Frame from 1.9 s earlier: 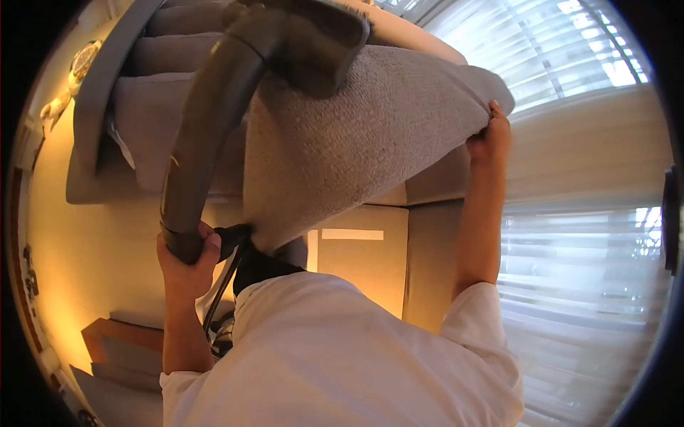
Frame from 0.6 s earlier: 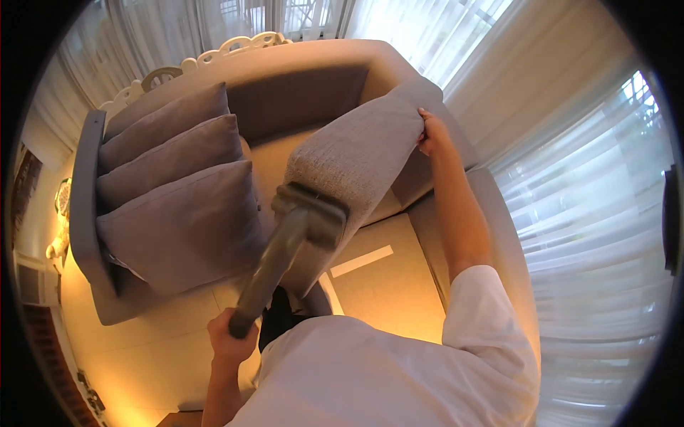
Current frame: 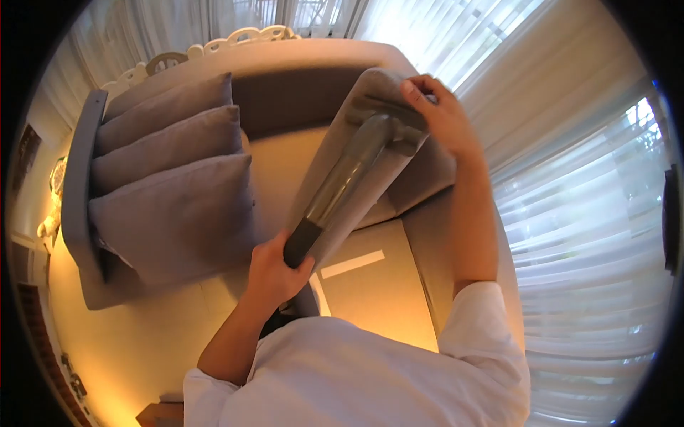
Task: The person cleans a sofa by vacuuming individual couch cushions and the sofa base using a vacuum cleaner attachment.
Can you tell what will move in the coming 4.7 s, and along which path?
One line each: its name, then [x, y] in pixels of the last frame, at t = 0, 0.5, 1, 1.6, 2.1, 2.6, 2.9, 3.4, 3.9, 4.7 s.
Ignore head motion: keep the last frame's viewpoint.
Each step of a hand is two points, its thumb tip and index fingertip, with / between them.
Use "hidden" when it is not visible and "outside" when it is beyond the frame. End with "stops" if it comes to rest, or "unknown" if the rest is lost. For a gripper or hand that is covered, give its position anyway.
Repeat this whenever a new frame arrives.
grey sofa seat cushion: [358, 176] [347, 176] [333, 194] [342, 187] [338, 181] [338, 182] [329, 191] [324, 195] [330, 172] [338, 176]
vacuum hose handle with upholstery nozzle: [340, 184] [294, 245] [261, 280] [290, 276] [293, 269] [303, 254] [244, 287] [257, 289] [291, 230] [284, 266]
left hand: [306, 254]/[297, 243] [274, 288]/[266, 277] [244, 320]/[238, 312] [267, 311]/[260, 303] [268, 309]/[261, 299] [279, 296]/[272, 284] [232, 324]/[227, 317] [241, 323]/[237, 314] [268, 276]/[261, 264] [262, 302]/[256, 294]
right hand: [403, 86]/[410, 87] [386, 86]/[399, 83] [384, 82]/[400, 78] [339, 240]/[331, 235] [333, 231]/[327, 226] [339, 146]/[331, 150] [324, 157]/[322, 156] [339, 140]/[328, 153] [336, 124]/[340, 120] [390, 68]/[379, 55]

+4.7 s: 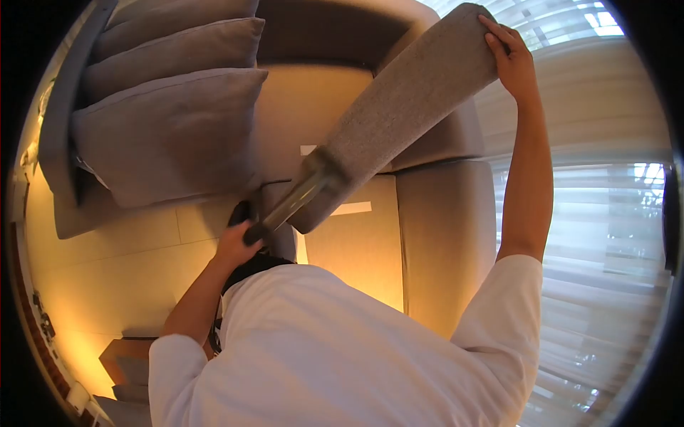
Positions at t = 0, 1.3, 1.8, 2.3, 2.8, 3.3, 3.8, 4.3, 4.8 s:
grey sofa seat cushion: [393, 115] [392, 124] [376, 135] [358, 149] [338, 165] [336, 162] [339, 165] [347, 161] [304, 146]
vacuum hose handle with upholstery nozzle: [292, 201] [292, 203] [281, 216] [270, 228] [258, 242] [265, 244] [243, 247] [228, 255] [189, 242]
right hand: [490, 34]/[482, 17] [511, 30]/[515, 41] unknown

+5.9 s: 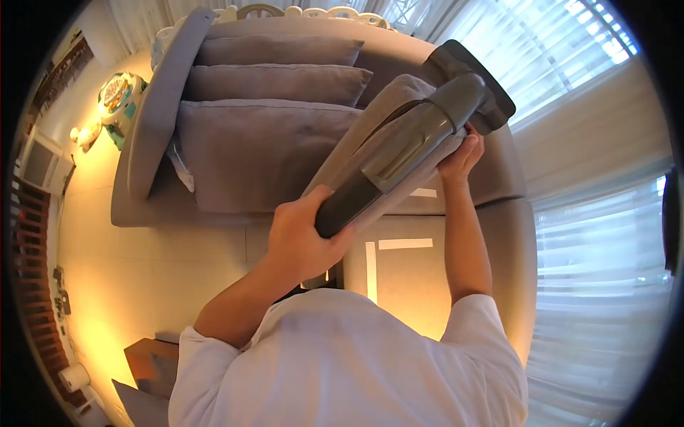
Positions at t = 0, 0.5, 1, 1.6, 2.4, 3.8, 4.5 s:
grey sofa seat cushion: [376, 155] [390, 175] [404, 195] [399, 187] [438, 175] [457, 182] [448, 218]
vacuum hose handle with upholstery nozzle: [401, 153] [304, 245] [268, 250] [293, 245] [445, 138] [340, 261] [399, 169]
left hand: [349, 217]/[339, 204] [268, 285]/[265, 272] [243, 284]/[241, 273] [260, 276]/[258, 266] [408, 187]/[383, 176] [319, 300]/[312, 295] [357, 207]/[356, 198]
right hand: [468, 138]/[464, 114] [517, 118]/[499, 111] [490, 116]/[512, 100] [480, 115]/[501, 91] [516, 97]/[507, 93] [549, 137]/[544, 121] [554, 182]/[563, 166]

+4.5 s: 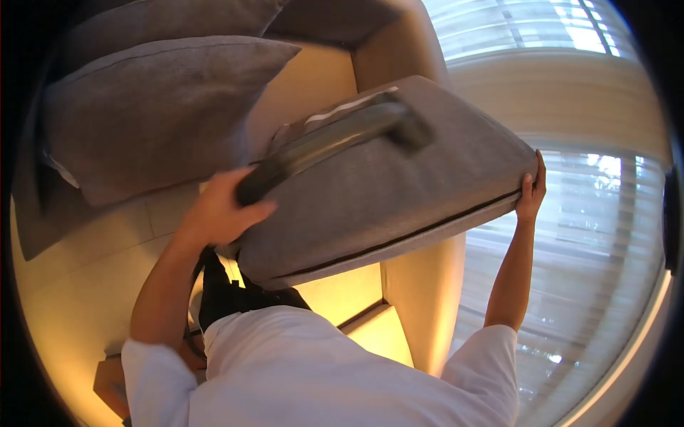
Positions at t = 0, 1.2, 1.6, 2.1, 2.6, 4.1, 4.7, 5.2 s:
grey sofa seat cushion: [385, 187] [366, 199] [375, 232] [358, 192] [493, 252] [440, 298] [427, 302] [421, 309]
vacuum hose handle with upholstery nozzle: [326, 141] [194, 258] [163, 246] [138, 259] [31, 272] [429, 298] [413, 298] [394, 282]
left hand: [267, 210]/[262, 190] [159, 289]/[158, 275] [159, 299]/[153, 296] [164, 307]/[160, 315] [106, 331]/[107, 337] [397, 294]/[404, 285] [374, 283]/[386, 272] [353, 274]/[360, 263]
right hand: [529, 171]/[537, 150] [524, 192]/[529, 181] [547, 228]/[552, 192] [415, 131]/[448, 95] [620, 290]/[607, 272] [485, 327]/[472, 334] [479, 347]/[465, 353] [476, 353]/[460, 360]

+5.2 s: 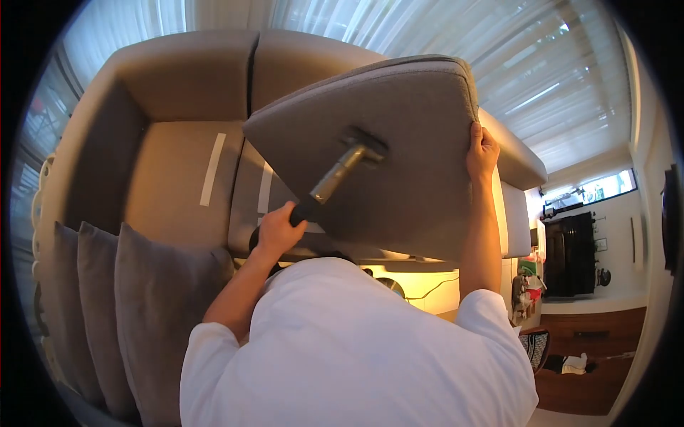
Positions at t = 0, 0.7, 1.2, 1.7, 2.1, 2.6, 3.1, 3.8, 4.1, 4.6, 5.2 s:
grey sofa seat cushion: [379, 160] [385, 166] [393, 164] [391, 162] [388, 160] [380, 164] [394, 169] [398, 166] [394, 165] [384, 154] [343, 116]
vacuum hose handle with upholstery nozzle: [333, 179] [349, 174] [352, 199] [341, 162] [339, 157] [419, 136] [249, 165] [247, 146] [244, 145] [237, 165] [288, 162]
left hand: [304, 222]/[295, 211] [313, 215]/[306, 204] [318, 225]/[310, 214] [316, 213]/[309, 199] [309, 206]/[302, 197] [360, 184]/[351, 170] [247, 198]/[241, 194] [245, 184]/[242, 183] [245, 181]/[244, 185] [241, 203]/[236, 205] [300, 207]/[283, 206]
right hand: [475, 122]/[475, 142] [482, 133]/[477, 148] [486, 132]/[480, 147] [484, 128]/[479, 145] [482, 126]/[478, 145] [482, 136]/[477, 154] [506, 163]/[492, 168] [516, 174]/[504, 173] [513, 168]/[500, 168] [465, 185]/[484, 162] [362, 70]/[365, 69]

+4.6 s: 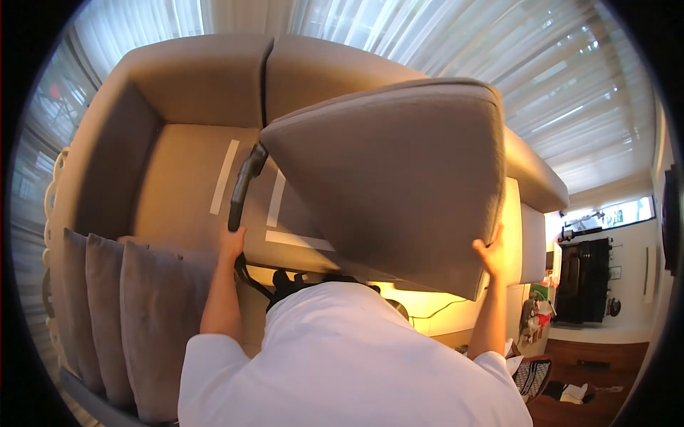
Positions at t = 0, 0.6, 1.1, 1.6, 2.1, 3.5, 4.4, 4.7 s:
grey sofa seat cushion: [395, 187] [346, 144] [339, 130] [334, 130] stops
vacuum hose handle with upholstery nozzle: [242, 187] [289, 194] [261, 155] [305, 103] [259, 192] [251, 162] [248, 167] [252, 157]
left hand: [244, 226]/[239, 227] [299, 244]/[282, 241] [270, 195]/[255, 197] [294, 143]/[286, 132] [265, 218]/[255, 211] [260, 190]/[253, 195] [258, 191]/[252, 195] [260, 185]/[253, 189]
right hand: [477, 235]/[503, 207] [378, 89]/[381, 88] [361, 73]/[369, 65] [363, 79]/[372, 66] [363, 75]/[372, 62] [283, 96]/[282, 96] [280, 82]/[279, 80] [270, 87]/[271, 84]

